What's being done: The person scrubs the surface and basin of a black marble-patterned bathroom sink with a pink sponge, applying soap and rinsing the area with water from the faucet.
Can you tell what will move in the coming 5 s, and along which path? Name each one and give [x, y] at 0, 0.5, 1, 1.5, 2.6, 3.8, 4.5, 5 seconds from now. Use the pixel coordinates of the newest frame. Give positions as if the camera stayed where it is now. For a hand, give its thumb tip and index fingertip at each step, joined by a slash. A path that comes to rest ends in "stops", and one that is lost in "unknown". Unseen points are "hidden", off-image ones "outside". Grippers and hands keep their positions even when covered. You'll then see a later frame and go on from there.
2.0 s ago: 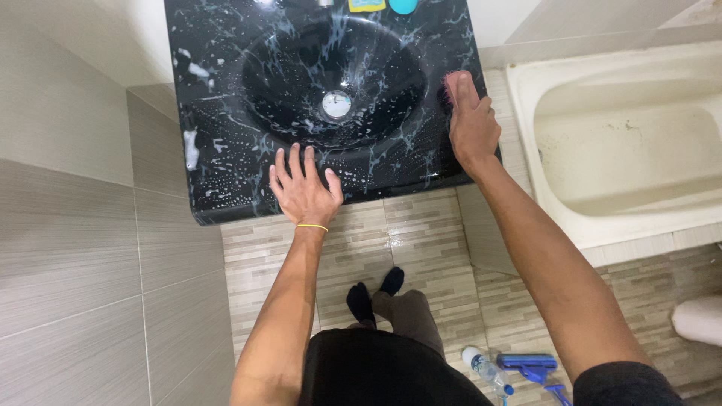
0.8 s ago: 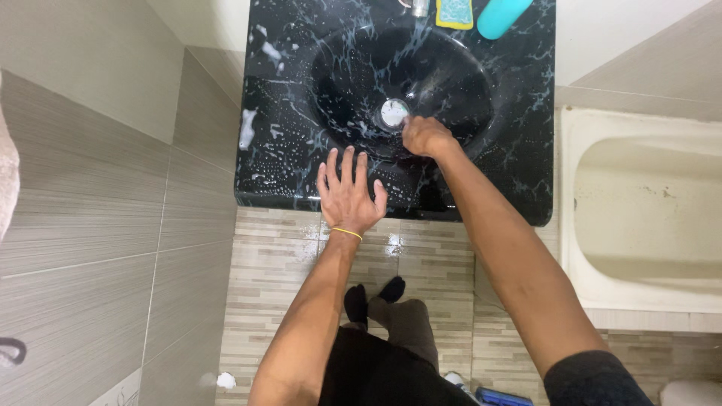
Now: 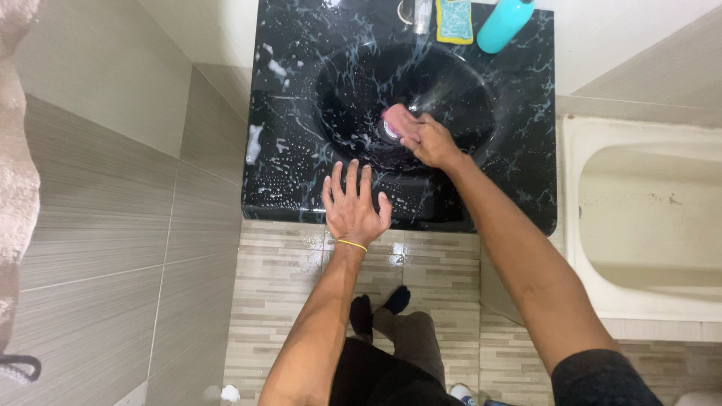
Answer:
pink scrub brush: [400, 122] [415, 118] [418, 118] [395, 137] [421, 116] [374, 139] [407, 158] [481, 122]
right hand: [403, 144]/[404, 132] [418, 137]/[414, 109] [418, 133]/[421, 107] [404, 153]/[391, 124] [421, 147]/[417, 105] [371, 153]/[363, 140] [400, 164]/[392, 155] [475, 127]/[478, 111]

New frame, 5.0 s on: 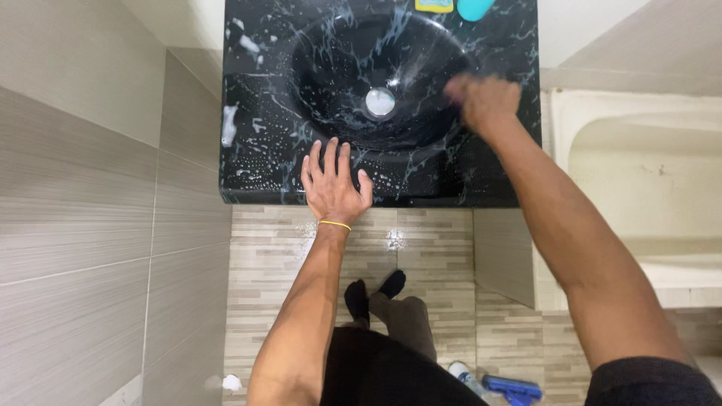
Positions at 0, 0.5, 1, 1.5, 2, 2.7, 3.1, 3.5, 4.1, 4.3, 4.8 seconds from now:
pink scrub brush: [461, 91] [481, 152] [449, 137] [482, 163] [508, 37] [446, 101] [460, 23] [467, 5] outside outside [459, 6]
left hand: [361, 173]/[345, 144] [359, 167]/[344, 140] [418, 166]/[410, 124] [478, 180]/[488, 147] [510, 57]/[523, 24] [439, 88]/[447, 87] [445, 14]/[455, 11] outside outside outside outside
right hand: [456, 97]/[458, 80] [473, 161]/[491, 156] [461, 158]/[464, 129] [519, 161]/[496, 172] [517, 156]/[529, 145] [488, 127]/[513, 99] outside outside [499, 10]/outside [506, 5]/outside [505, 19]/outside

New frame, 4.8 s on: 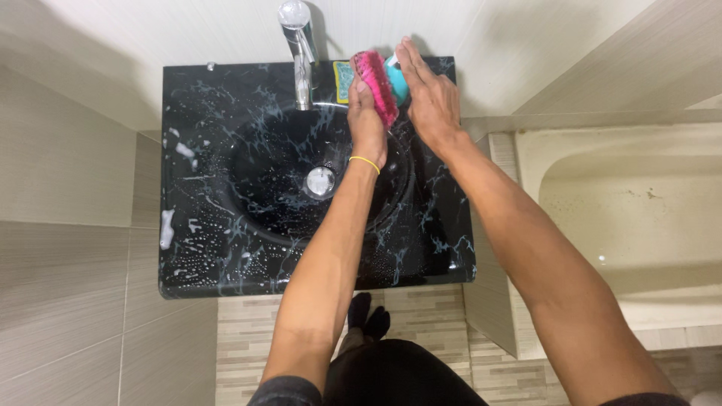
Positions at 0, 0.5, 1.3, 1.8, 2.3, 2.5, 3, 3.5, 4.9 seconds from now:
pink scrub brush: [377, 88] [377, 100] [410, 141] [416, 163] [395, 102] [397, 115] [324, 142] [313, 131] [416, 167]
left hand: [360, 84]/[365, 68] [362, 93]/[377, 84] [429, 170]/[428, 157] [416, 184]/[404, 166] [389, 119]/[396, 82] [401, 122]/[392, 93] [309, 127]/[325, 120] [297, 116]/[313, 115] [432, 203]/[438, 186]
right hand: [424, 95]/[403, 46] [430, 87]/[398, 41] [452, 235]/[470, 213] [450, 222]/[471, 203] [450, 225]/[474, 206] [448, 227]/[471, 209] [328, 82]/[323, 50] [289, 22]/[292, 15] [457, 226]/[473, 207]

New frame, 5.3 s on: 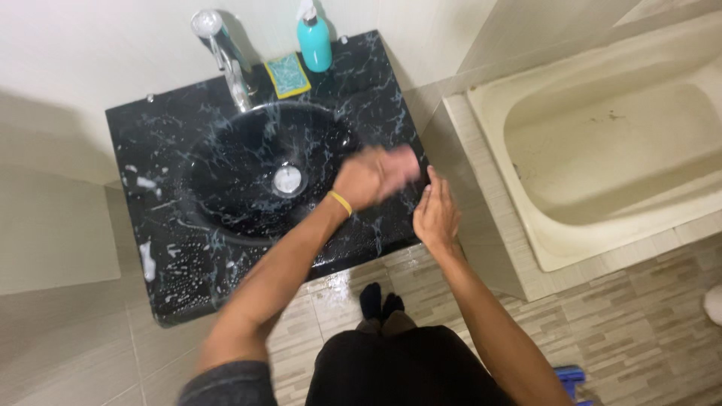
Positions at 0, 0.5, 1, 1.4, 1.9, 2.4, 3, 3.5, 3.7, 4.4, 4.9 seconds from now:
pink scrub brush: [395, 168] [316, 157] [362, 146] [370, 190] [390, 206] [404, 139] [415, 195] [411, 197] [396, 133] [408, 139] [377, 85]
left hand: [407, 181]/[400, 163] [326, 149]/[303, 143] [388, 169]/[392, 152] [370, 208]/[378, 186] [395, 223]/[399, 200] [412, 152]/[398, 140] [415, 208]/[432, 187] [416, 209]/[412, 202] [396, 139]/[395, 121] [398, 141]/[405, 132] [392, 113]/[378, 98]
right hand: [426, 191]/[431, 168] [429, 188]/[432, 171] [432, 189]/[435, 172] [429, 189]/[435, 173] [424, 211]/[429, 178] [402, 211]/[415, 181] [417, 210]/[452, 181] [421, 214]/[455, 185] [416, 210]/[452, 181] [410, 205]/[440, 175] [398, 212]/[420, 175]

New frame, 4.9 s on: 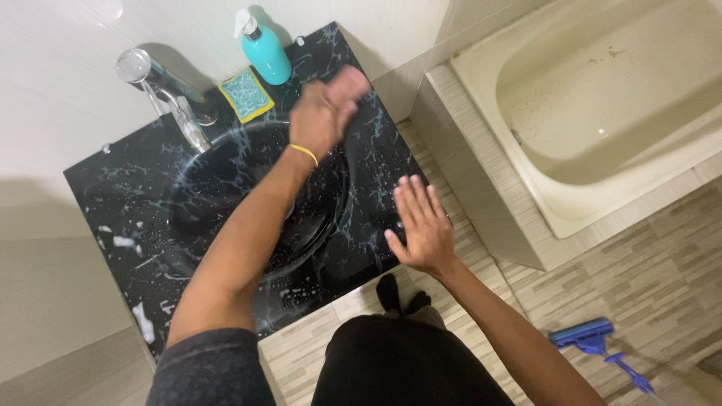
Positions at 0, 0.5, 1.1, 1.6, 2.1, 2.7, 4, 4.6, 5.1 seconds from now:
pink scrub brush: [344, 89] [334, 80] [348, 95] [398, 170] [381, 123] [396, 227] [480, 194] [385, 252] [435, 218]
left hand: [366, 117]/[348, 102] [341, 93]/[324, 84] [358, 115]/[348, 103] [374, 240]/[347, 197] [325, 269]/[304, 249] [284, 274]/[261, 265] [282, 274]/[271, 270] stops
right hand: [390, 228]/[407, 184] [398, 229]/[393, 202] [459, 223]/[456, 206] [379, 191]/[400, 156] [372, 136]/[379, 104] [386, 242]/[378, 223] [461, 200]/[484, 173] [387, 255]/[395, 234] [424, 228]/[437, 210]

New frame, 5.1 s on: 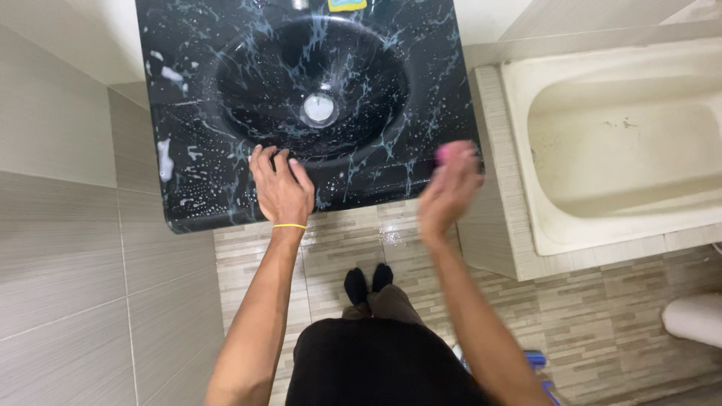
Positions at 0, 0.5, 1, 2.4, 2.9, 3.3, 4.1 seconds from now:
pink scrub brush: [455, 159] [465, 147] [401, 172] [461, 133] [377, 158] [350, 172] [402, 142]
right hand: [441, 165]/[460, 152] [450, 159]/[462, 141] [401, 173]/[398, 163] [442, 140]/[465, 113] [374, 172]/[385, 160] [357, 184]/[366, 159] [397, 149]/[406, 141]

